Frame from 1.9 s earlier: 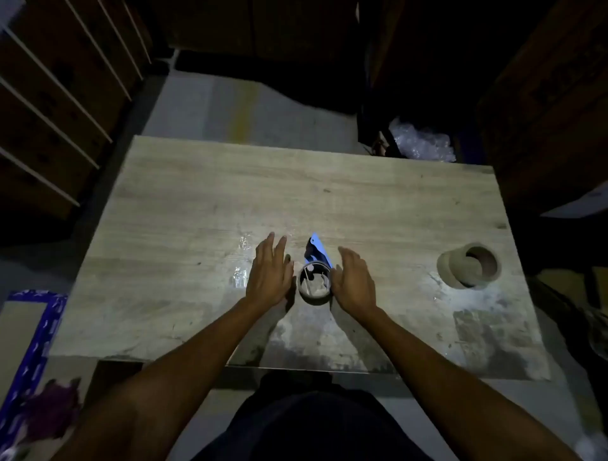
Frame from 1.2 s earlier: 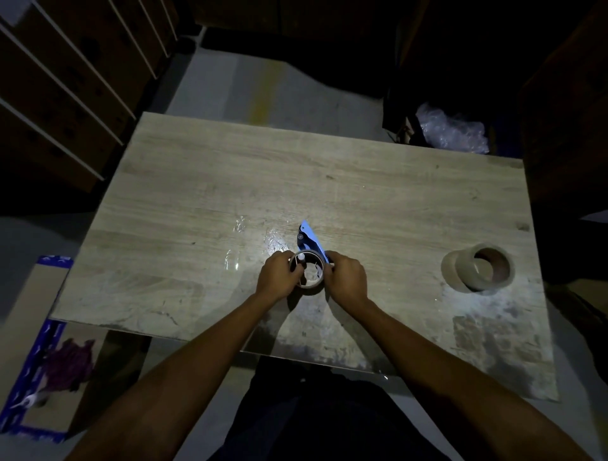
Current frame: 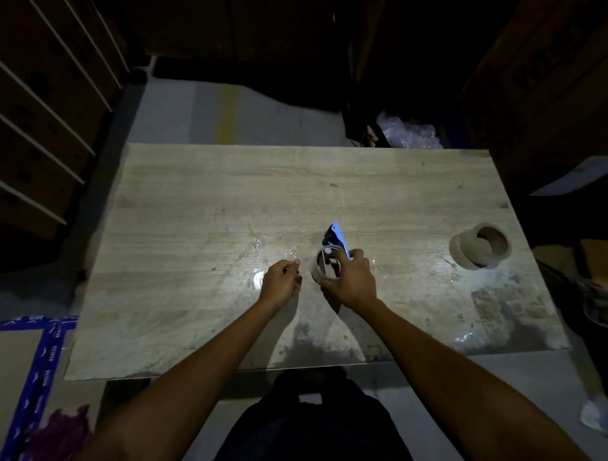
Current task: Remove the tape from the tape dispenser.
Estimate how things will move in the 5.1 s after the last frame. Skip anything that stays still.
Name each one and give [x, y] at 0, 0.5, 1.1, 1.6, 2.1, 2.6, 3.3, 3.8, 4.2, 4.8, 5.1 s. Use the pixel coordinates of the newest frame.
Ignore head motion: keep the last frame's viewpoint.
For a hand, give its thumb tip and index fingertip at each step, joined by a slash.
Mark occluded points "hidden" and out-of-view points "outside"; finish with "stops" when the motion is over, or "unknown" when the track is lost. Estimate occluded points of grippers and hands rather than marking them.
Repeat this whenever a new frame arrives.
blue tape dispenser: [334, 247] [312, 250] [300, 239] [306, 228] [315, 206] [296, 213] [295, 208] [305, 202] [314, 205] [317, 208] [310, 218]
empty cardboard tape core: [328, 265] [318, 250] [324, 263] [320, 264] [333, 239] [314, 240] [308, 239] [309, 232] [305, 235] [321, 232] [313, 241]
left hand: [298, 260]/[299, 274] [295, 234]/[318, 244] [310, 241]/[312, 220] [305, 238]/[312, 208] [314, 223]/[327, 212] [311, 231]/[320, 221] [299, 245]/[318, 228] [305, 231]/[322, 217] [312, 226]/[324, 228] [316, 223]/[322, 223] [307, 226]/[314, 230]
right hand: [320, 279]/[334, 258] [323, 261]/[325, 272] [343, 238]/[323, 239] [331, 231]/[304, 232] [312, 236]/[328, 227] [308, 240]/[322, 209] [333, 211]/[313, 205] [329, 203]/[315, 200] [339, 194]/[326, 209] [346, 209]/[333, 228] [321, 232]/[326, 220]

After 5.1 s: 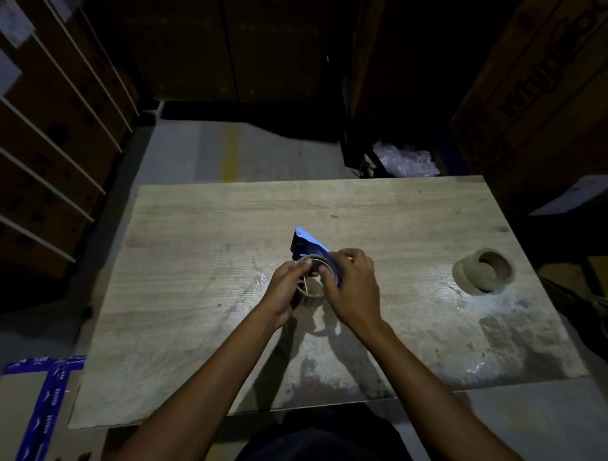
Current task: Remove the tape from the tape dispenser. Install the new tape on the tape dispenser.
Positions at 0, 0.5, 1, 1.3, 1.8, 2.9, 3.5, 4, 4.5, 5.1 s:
blue tape dispenser: [312, 253] [305, 275] [303, 279] [303, 277] [302, 287] [315, 283] stops
empty cardboard tape core: [315, 277] [307, 298] [306, 301] [307, 300] [306, 310] [362, 255] [440, 226] [435, 228] stops
left hand: [310, 261]/[317, 264] [299, 279]/[298, 284] [294, 285]/[298, 298] [298, 284]/[301, 287] [298, 308]/[300, 305] [351, 230]/[350, 246] [430, 214]/[430, 212] [428, 226]/[429, 220] [412, 233]/[412, 226] [318, 260]/[321, 254]
right hand: [323, 267]/[327, 254] [317, 295]/[330, 290] [316, 296]/[316, 295] [322, 295]/[320, 290] [323, 305]/[321, 299] [349, 273]/[381, 231] [431, 235]/[457, 213] [431, 239]/[451, 218] [433, 248]/[455, 227] [348, 281]/[366, 257]

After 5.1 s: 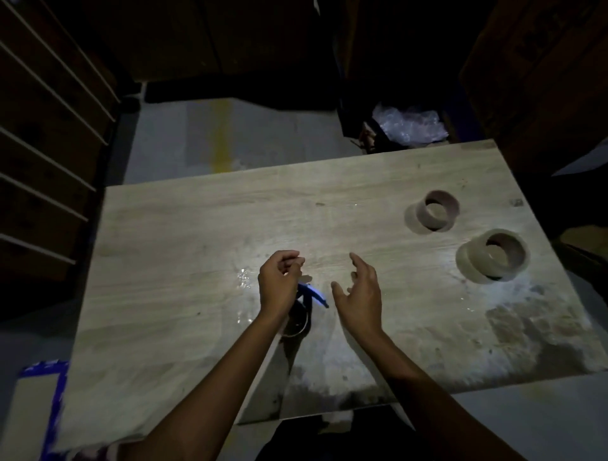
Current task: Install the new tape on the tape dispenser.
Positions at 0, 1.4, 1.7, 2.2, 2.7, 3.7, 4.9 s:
blue tape dispenser: [302, 304] [302, 304] [302, 304] [302, 304] [302, 304] [289, 297] [257, 277]
full roll of clear tape: [499, 254] [503, 252] [494, 254] [490, 250] [420, 247] [332, 267] [319, 275]
left hand: [296, 262]/[299, 255] [482, 241]/[481, 233] [487, 236]/[482, 228] [472, 231]/[478, 228] [390, 237]/[397, 232] [279, 304]/[273, 303] [230, 278]/[240, 277]
right hand: [333, 282]/[352, 254] [509, 272]/[545, 254] [500, 273]/[509, 255] [480, 266]/[487, 261] [415, 265]/[426, 258] [324, 290]/[331, 285] [298, 287]/[277, 273]

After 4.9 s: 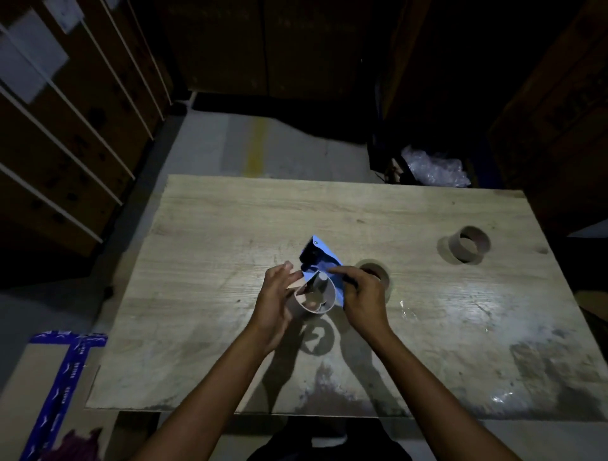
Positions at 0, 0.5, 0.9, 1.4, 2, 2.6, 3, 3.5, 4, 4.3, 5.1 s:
blue tape dispenser: [319, 269] [305, 281] [307, 282] [303, 282] [301, 252] [295, 248] [298, 247] [306, 244] [321, 239] [327, 236] [328, 276]
full roll of clear tape: [373, 278] [373, 278] [371, 279] [373, 275] [359, 253] [338, 265] [340, 268] [340, 275] [339, 277] [331, 276] [334, 300]
left hand: [297, 265]/[300, 267] [307, 285]/[308, 279] [305, 288]/[303, 283] [302, 284]/[300, 278] [310, 266]/[318, 259] [315, 264]/[308, 247] [309, 258]/[307, 244] [312, 252]/[311, 243] [319, 256]/[318, 236] [318, 246]/[327, 241] [315, 290]/[318, 290]
right hand: [351, 285]/[331, 270] [332, 275]/[325, 272] [361, 288]/[366, 282] [360, 298]/[365, 300] [341, 288]/[342, 271] [326, 298]/[329, 283] [335, 288]/[337, 276] [338, 278]/[332, 261] [339, 274]/[334, 261] [340, 269]/[335, 269] [339, 296]/[333, 297]

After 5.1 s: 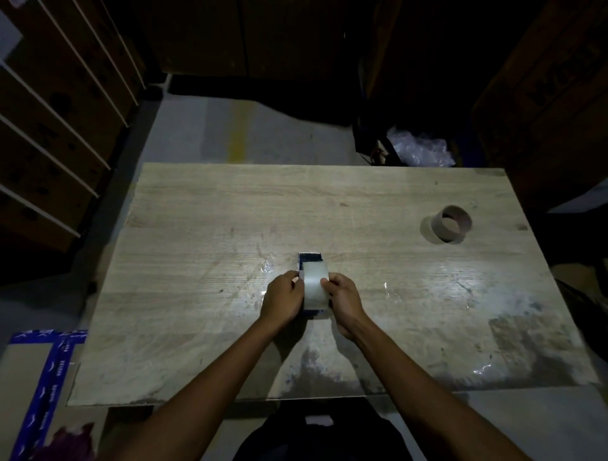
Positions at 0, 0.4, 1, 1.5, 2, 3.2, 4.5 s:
left hand: [297, 276]/[301, 276] [302, 273]/[305, 284] [308, 292]/[312, 285] [310, 285]/[309, 289] [308, 288]/[301, 292] [319, 278]/[304, 262] [303, 247]/[311, 255]
right hand: [322, 280]/[315, 282] [309, 293]/[312, 284] [315, 294]/[312, 290] [316, 285]/[323, 274] [315, 277]/[312, 275] [318, 256]/[320, 262] [321, 242]/[320, 249]

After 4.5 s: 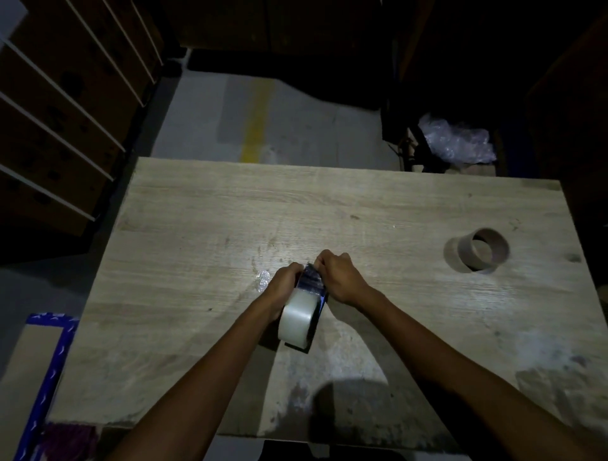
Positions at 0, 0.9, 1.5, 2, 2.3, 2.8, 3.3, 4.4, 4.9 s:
blue tape dispenser: [312, 285] [309, 263] [319, 261] [363, 265] [383, 272] [382, 278] [366, 262] [324, 212] [323, 238]
full roll of clear tape: [298, 317] [302, 312] [306, 317] [352, 338] [374, 348] [368, 360] [359, 345] [347, 283] [348, 300]
left hand: [301, 269]/[310, 281] [304, 244]/[326, 261] [323, 256]/[336, 257] [358, 254]/[381, 246] [390, 260]/[398, 244] [403, 272]/[385, 237] [371, 247]/[364, 228] [317, 200]/[326, 207] [325, 239]/[329, 242]
right hand: [322, 267]/[320, 274] [323, 231]/[319, 241] [343, 205]/[341, 224] [412, 137]/[394, 153] [409, 118]/[393, 132] [371, 203]/[368, 207] [342, 235]/[338, 237] [354, 227]/[319, 238] [352, 247]/[322, 252]

